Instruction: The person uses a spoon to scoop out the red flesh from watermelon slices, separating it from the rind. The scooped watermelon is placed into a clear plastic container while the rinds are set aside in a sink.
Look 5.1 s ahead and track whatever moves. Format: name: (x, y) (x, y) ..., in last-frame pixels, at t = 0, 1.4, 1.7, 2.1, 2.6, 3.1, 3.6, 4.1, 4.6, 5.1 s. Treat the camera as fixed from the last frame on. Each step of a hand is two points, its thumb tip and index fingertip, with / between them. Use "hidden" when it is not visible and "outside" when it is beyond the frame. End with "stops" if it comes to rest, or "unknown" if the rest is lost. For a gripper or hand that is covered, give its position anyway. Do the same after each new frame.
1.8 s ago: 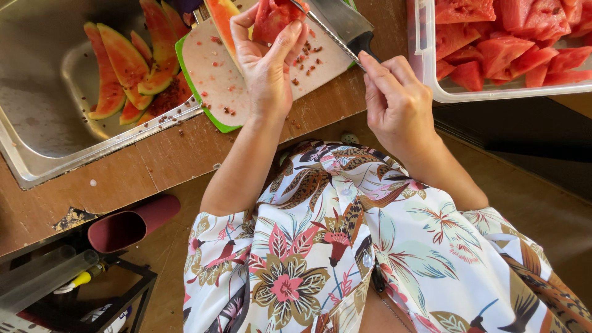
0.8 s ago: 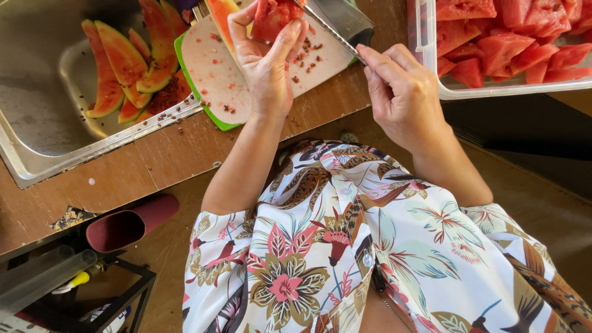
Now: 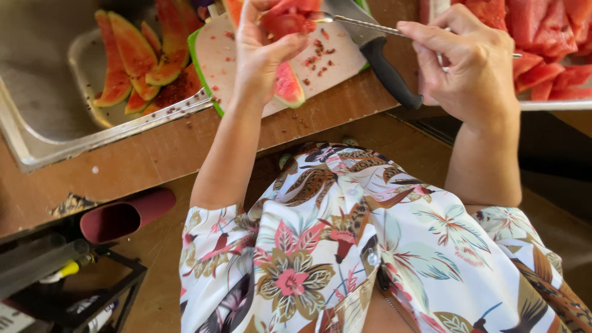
long-handled metal spoon: (407, 34) (310, 89) (340, 94) (365, 68) (387, 75) (414, 70) (413, 58) (339, 82) (385, 70) (363, 66)
red watermelon flesh chunk: (290, 17) (541, 22) hidden hidden hidden hidden hidden hidden hidden hidden
curved watermelon rind with stem: (276, 60) (276, 60) (276, 60) (276, 60) (283, 63) (138, 68) stops
watermelon wedge with red flesh: hidden outside outside outside outside outside outside outside outside (231, 66)
left hand: (302, 37)/(282, 3) outside outside (328, 127)/(280, 74) (237, 96)/(234, 79) (174, 73)/(151, 40) (264, 91)/(267, 54) (175, 41)/(132, 20) (174, 18)/(150, 3) (233, 81)/(223, 63)
right hand: (419, 43)/(406, 32) (342, 112)/(341, 96) (358, 107)/(349, 94) (380, 92)/(372, 74) (394, 99)/(393, 84) (413, 93)/(415, 74) (411, 85)/(413, 65) (352, 104)/(337, 80) (393, 97)/(390, 78) (373, 81)/(369, 65)

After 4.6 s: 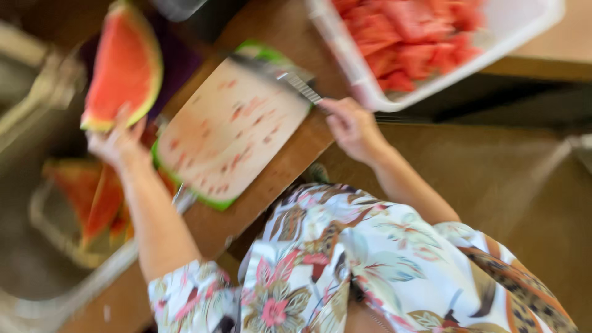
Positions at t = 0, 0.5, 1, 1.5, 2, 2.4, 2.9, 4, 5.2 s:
long-handled metal spoon: (316, 99) (298, 101) (299, 108) (294, 85) (306, 80) (316, 76) (328, 82) (326, 82) (316, 95)
watermelon wedge with red flesh: (123, 69) (177, 133) (189, 120) (267, 94) (288, 88) (242, 87) (258, 84) stops
left hand: (127, 109)/(102, 103) (192, 145)/(180, 133) (189, 143)/(178, 134) (182, 129)/(171, 117) (216, 124)/(204, 111) (221, 107)/(212, 99) (221, 104)/(213, 95) (231, 105)/(223, 97) (225, 104)/(217, 96)
right hand: (331, 117)/(323, 103) (311, 110)/(302, 98) (310, 116)/(302, 107) (301, 94)/(293, 80) (301, 88)/(291, 78) (310, 78)/(304, 72) (316, 80)/(310, 75) (306, 79)/(303, 75) (305, 93)/(298, 85)

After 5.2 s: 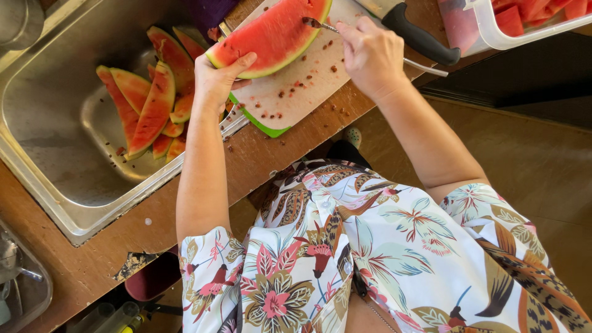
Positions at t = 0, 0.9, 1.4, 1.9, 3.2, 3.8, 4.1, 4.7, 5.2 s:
long-handled metal spoon: (361, 41) (381, 23) (385, 26) (385, 15) (381, 40) (369, 37) (374, 30) (387, 36) (346, 71)
left hand: (252, 55)/(244, 45) (251, 55)/(242, 44) (250, 55)/(243, 42) (248, 58)/(241, 43) (247, 56)/(240, 39) (254, 61)/(244, 41) (256, 62)/(248, 43) (255, 63)/(247, 40) (262, 65)/(250, 41)
right hand: (347, 38)/(338, 28) (371, 26)/(362, 17) (372, 17)/(363, 6) (368, 13)/(369, 15) (375, 41)/(370, 30) (365, 36)/(360, 18) (369, 28)/(360, 9) (383, 38)/(375, 30) (340, 74)/(331, 63)

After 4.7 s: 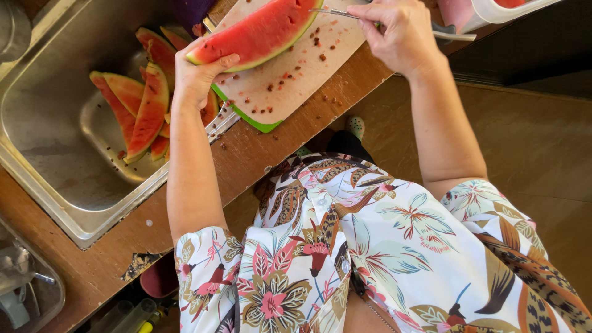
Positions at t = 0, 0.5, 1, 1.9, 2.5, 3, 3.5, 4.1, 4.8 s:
long-handled metal spoon: (370, 19) (330, 60) (306, 64) (315, 47) (320, 51) (315, 54) (320, 48) (316, 49) (328, 50)
watermelon wedge with red flesh: (258, 33) (263, 32) (268, 31) (270, 36) (269, 35) (270, 34) (269, 34) (273, 35) (269, 36)
left hand: (237, 58)/(227, 35) (245, 59)/(231, 36) (262, 65)/(240, 36) (263, 66)/(242, 38) (261, 66)/(240, 36) (263, 64)/(240, 37) (262, 65)/(241, 35) (266, 64)/(243, 36) (260, 67)/(241, 36)
right hand: (366, 21)/(357, 14) (324, 63)/(314, 52) (298, 69)/(286, 56) (307, 53)/(291, 48) (306, 55)/(292, 49) (305, 55)/(290, 47) (306, 52)/(292, 48) (303, 49)/(290, 46) (307, 55)/(294, 52)

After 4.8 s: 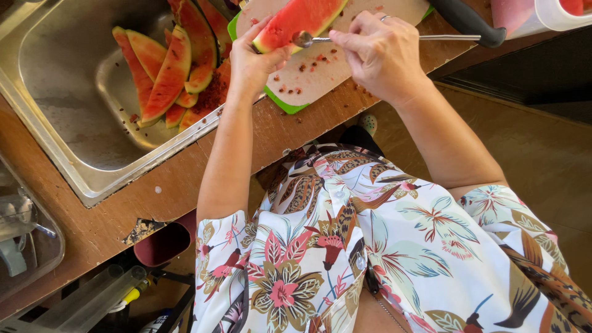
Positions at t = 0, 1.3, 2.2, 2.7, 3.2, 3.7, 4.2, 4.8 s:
long-handled metal spoon: (365, 39) (341, 62) (348, 42) (392, 30) (359, 63) (413, 31) (426, 30) (440, 29)
left hand: (288, 50)/(273, 14) (264, 43)/(263, 24) (267, 45)/(266, 22) (265, 44)/(264, 24) (260, 40)/(259, 21) (254, 37)/(254, 17) (249, 32)/(252, 12) (248, 30)/(249, 14)
right hand: (342, 41)/(330, 36) (329, 60)/(320, 46) (337, 47)/(325, 40) (378, 35)/(371, 26) (351, 64)/(337, 54) (393, 13)/(386, 15) (396, 15)/(396, 21) (399, 11)/(400, 26)

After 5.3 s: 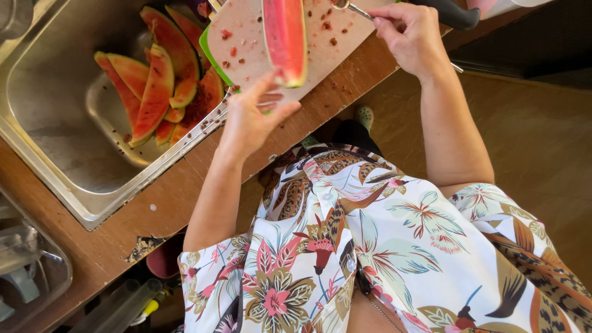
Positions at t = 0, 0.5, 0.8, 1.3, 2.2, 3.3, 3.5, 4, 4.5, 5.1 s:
long-handled metal spoon: (384, 23) (416, 4) (373, 20) (392, 5) (391, 4) (395, 8) (402, 5) (398, 4) (407, 3) (378, 38)
watermelon wedge with red flesh: (285, 32) (277, 20) (280, 25) (282, 21) (283, 22) (283, 24) (283, 24) (283, 24) stops
left hand: (294, 107)/(279, 71) (241, 35)/(222, 8) (241, 42)/(235, 25) (242, 41)/(235, 23) (244, 43)/(238, 26) (246, 45)/(239, 28) (245, 44)/(239, 27) (245, 44)/(238, 27) (244, 43)/(237, 27) (239, 43)/(233, 27)
right hand: (378, 20)/(373, 12) (408, 1)/outside (375, 19)/(365, 5) outside outside outside outside outside outside (366, 29)/(361, 17)

